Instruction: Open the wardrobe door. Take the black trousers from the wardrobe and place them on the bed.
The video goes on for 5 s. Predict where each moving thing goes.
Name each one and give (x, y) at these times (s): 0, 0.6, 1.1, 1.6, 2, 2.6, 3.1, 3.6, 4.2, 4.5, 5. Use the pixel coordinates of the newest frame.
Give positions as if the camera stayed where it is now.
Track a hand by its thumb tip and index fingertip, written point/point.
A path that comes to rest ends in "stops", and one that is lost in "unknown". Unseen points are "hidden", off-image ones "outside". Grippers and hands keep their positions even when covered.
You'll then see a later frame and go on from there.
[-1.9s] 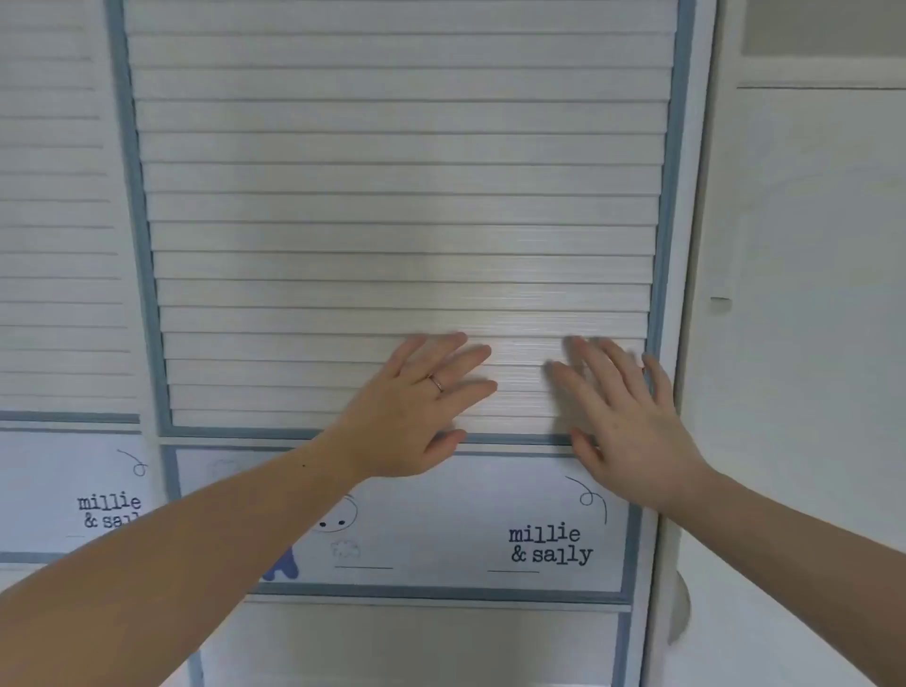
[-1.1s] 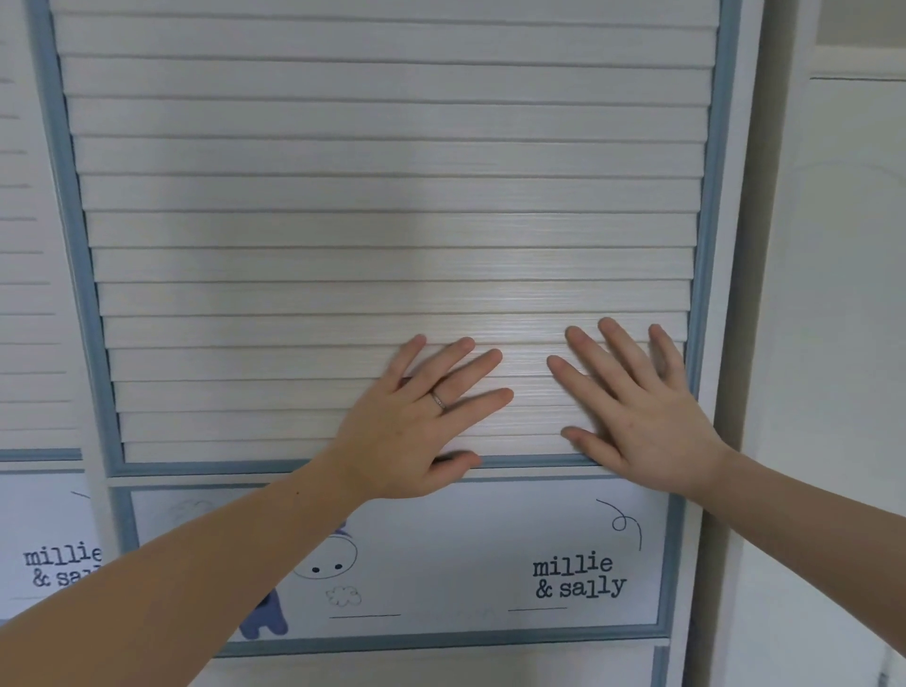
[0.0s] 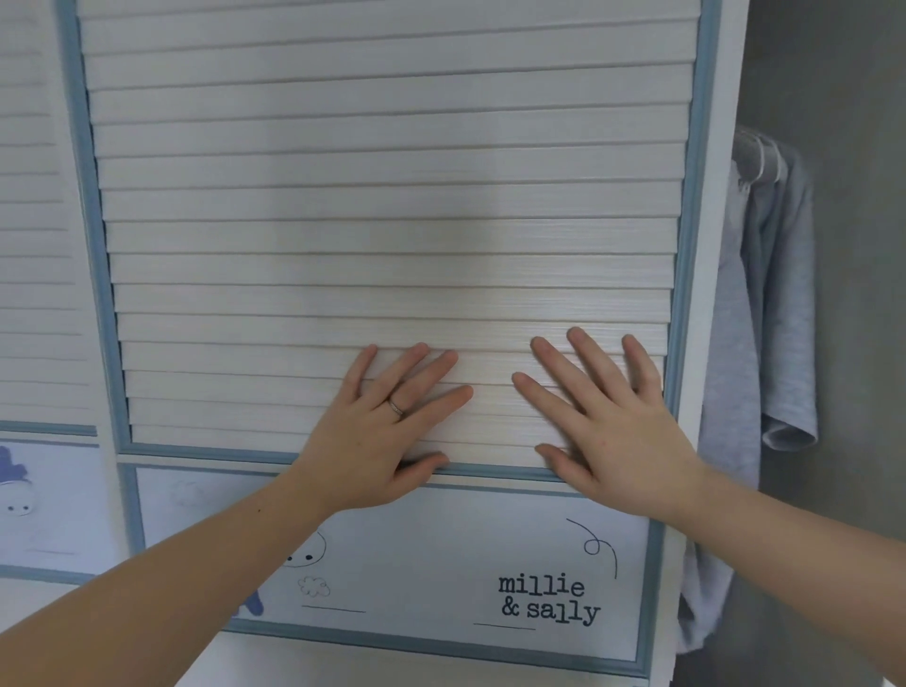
white louvered sliding wardrobe door: (385, 333) (288, 332) (220, 328) (141, 324) (88, 321) (43, 318) (25, 291) (25, 291) (25, 291) (25, 291) hidden
black trousers on a wire hanger: hidden hidden (524, 366) (524, 366) (524, 366) (524, 366) (524, 366) (524, 366) (524, 366) (524, 366) (584, 305)
left hand: (444, 440)/(457, 379) (349, 443)/(351, 380) (284, 440)/(271, 381) (214, 436)/(188, 377) (159, 430)/(126, 375) (118, 429)/(82, 373) (114, 424)/(83, 376) (332, 306)/(329, 235) (580, 217)/(567, 174) (576, 212)/(557, 193) (573, 219)/(563, 205)
right hand: (544, 433)/(528, 365) (452, 440)/(421, 377) (373, 444)/(338, 379) (291, 443)/(260, 377) (230, 440)/(202, 374) (184, 434)/(158, 373) (154, 431)/(126, 371) (430, 285)/(413, 224) (666, 155)/(652, 108) (616, 142)/(614, 119) (616, 141)/(600, 145)

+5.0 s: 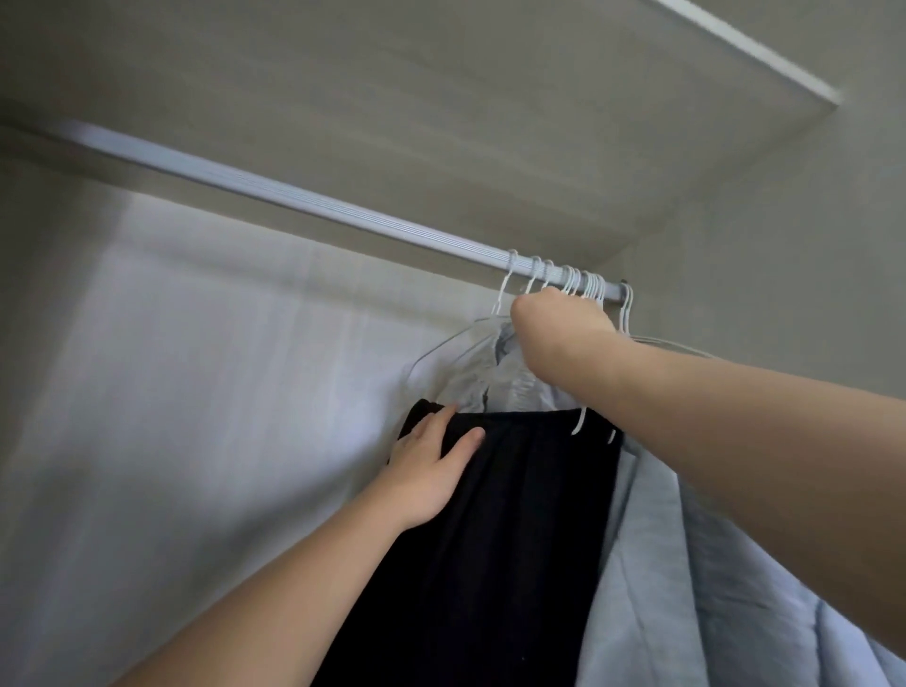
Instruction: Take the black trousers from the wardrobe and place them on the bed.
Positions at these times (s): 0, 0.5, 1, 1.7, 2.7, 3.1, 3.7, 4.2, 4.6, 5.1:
black trousers on a wire hanger: (474, 559) (482, 555) (503, 579) hidden hidden hidden hidden hidden hidden hidden
left hand: (482, 424)/(456, 397) (460, 410)/(432, 375) (464, 354)/(418, 296) outside unknown
right hand: (551, 328)/(531, 328) (530, 298)/(520, 306) (582, 251)/(583, 267) unknown

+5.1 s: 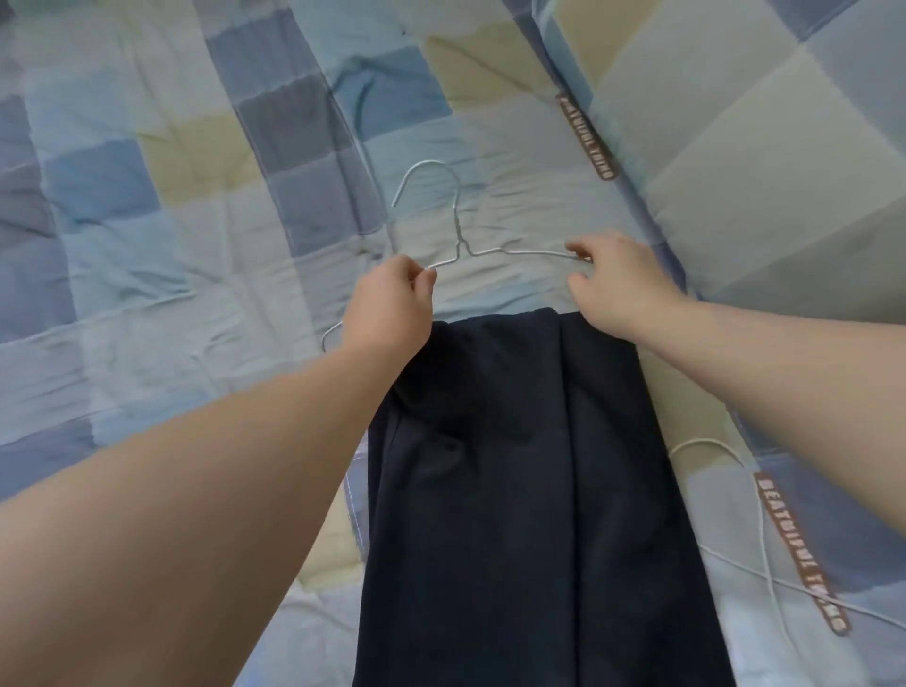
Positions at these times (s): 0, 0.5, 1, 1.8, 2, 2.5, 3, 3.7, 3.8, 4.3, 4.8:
black trousers on a wire hanger: (531, 496) (509, 555) stops
left hand: (426, 265)/(420, 278) (461, 422)/(417, 339) unknown
right hand: (575, 270)/(567, 245) (608, 415)/(615, 331) unknown

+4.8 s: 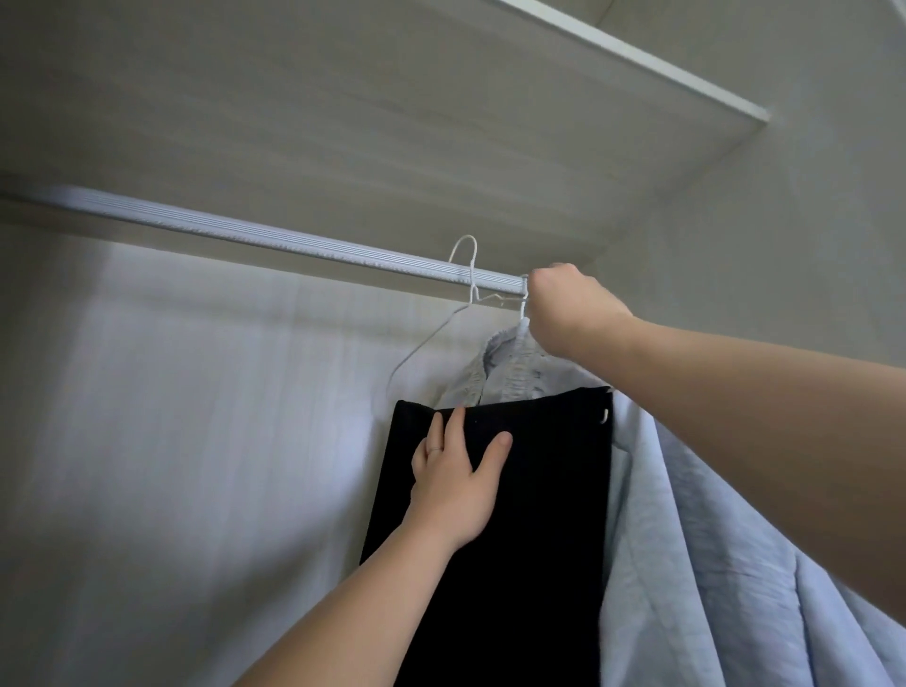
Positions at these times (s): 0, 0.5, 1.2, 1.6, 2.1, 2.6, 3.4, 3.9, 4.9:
black trousers on a wire hanger: (503, 552) (539, 553) outside hidden hidden hidden hidden hidden hidden
left hand: (503, 433)/(461, 399) (501, 365)/(453, 315) outside unknown
right hand: (551, 304)/(544, 306) (626, 260)/(623, 277) unknown

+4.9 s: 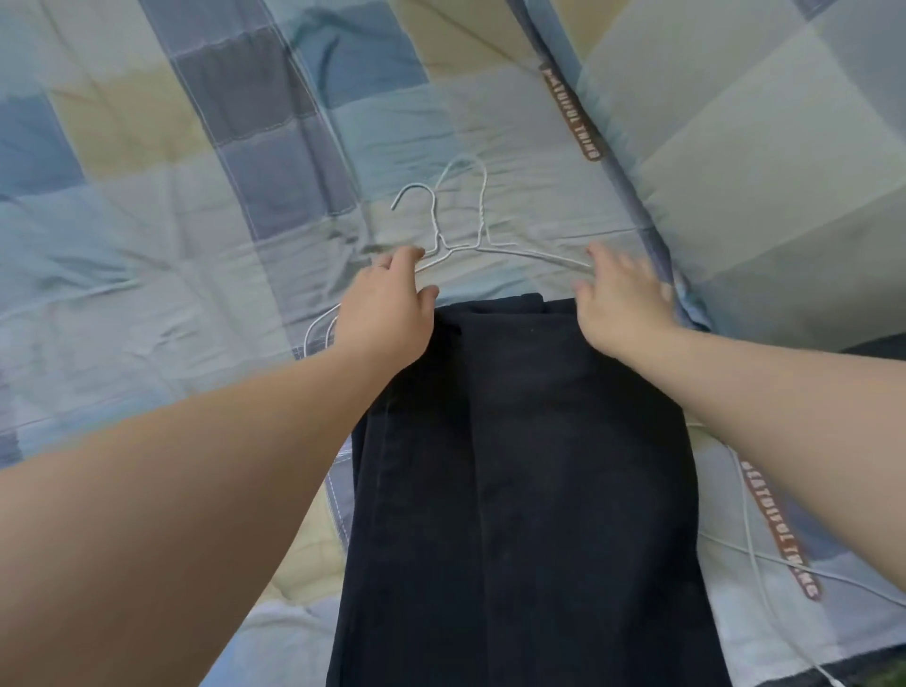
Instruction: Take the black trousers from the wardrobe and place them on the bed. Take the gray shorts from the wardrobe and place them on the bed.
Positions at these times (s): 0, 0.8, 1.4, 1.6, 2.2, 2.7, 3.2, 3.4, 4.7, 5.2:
black trousers on a wire hanger: (524, 496) (556, 512) stops
left hand: (428, 281)/(419, 247) (523, 603)/(462, 459) unknown
right hand: (583, 277)/(589, 248) (703, 599)/(726, 448) unknown

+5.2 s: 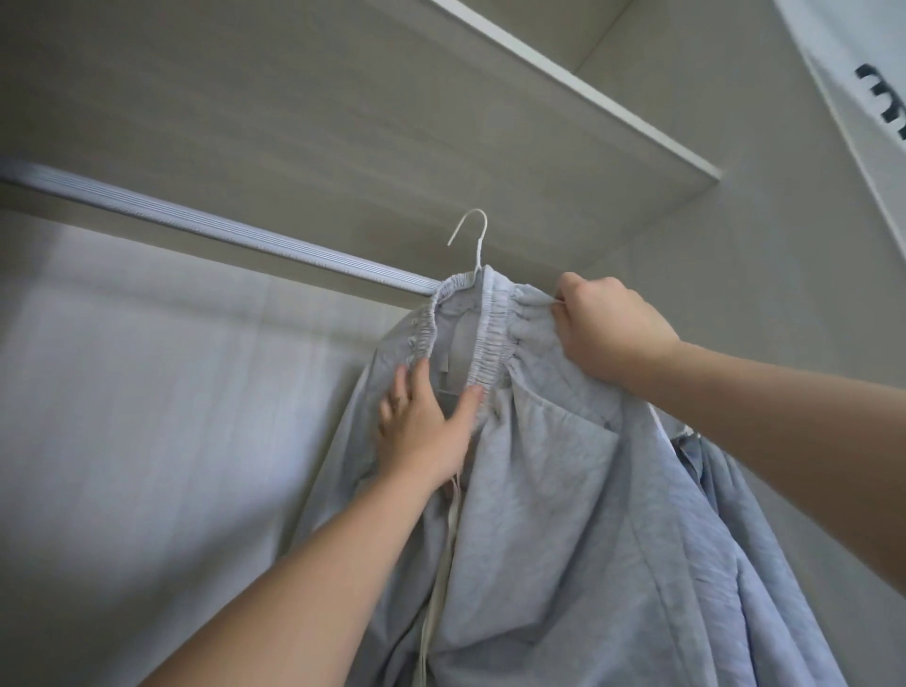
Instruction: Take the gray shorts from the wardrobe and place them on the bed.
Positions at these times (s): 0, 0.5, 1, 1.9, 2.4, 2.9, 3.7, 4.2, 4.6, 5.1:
gray drawstring shorts on a hanger: (503, 496) (644, 533) hidden hidden hidden hidden hidden hidden hidden hidden
left hand: (475, 383)/(420, 352) (520, 297)/(509, 296) outside unknown
right hand: (568, 302)/(573, 305) (744, 288)/(751, 293) unknown

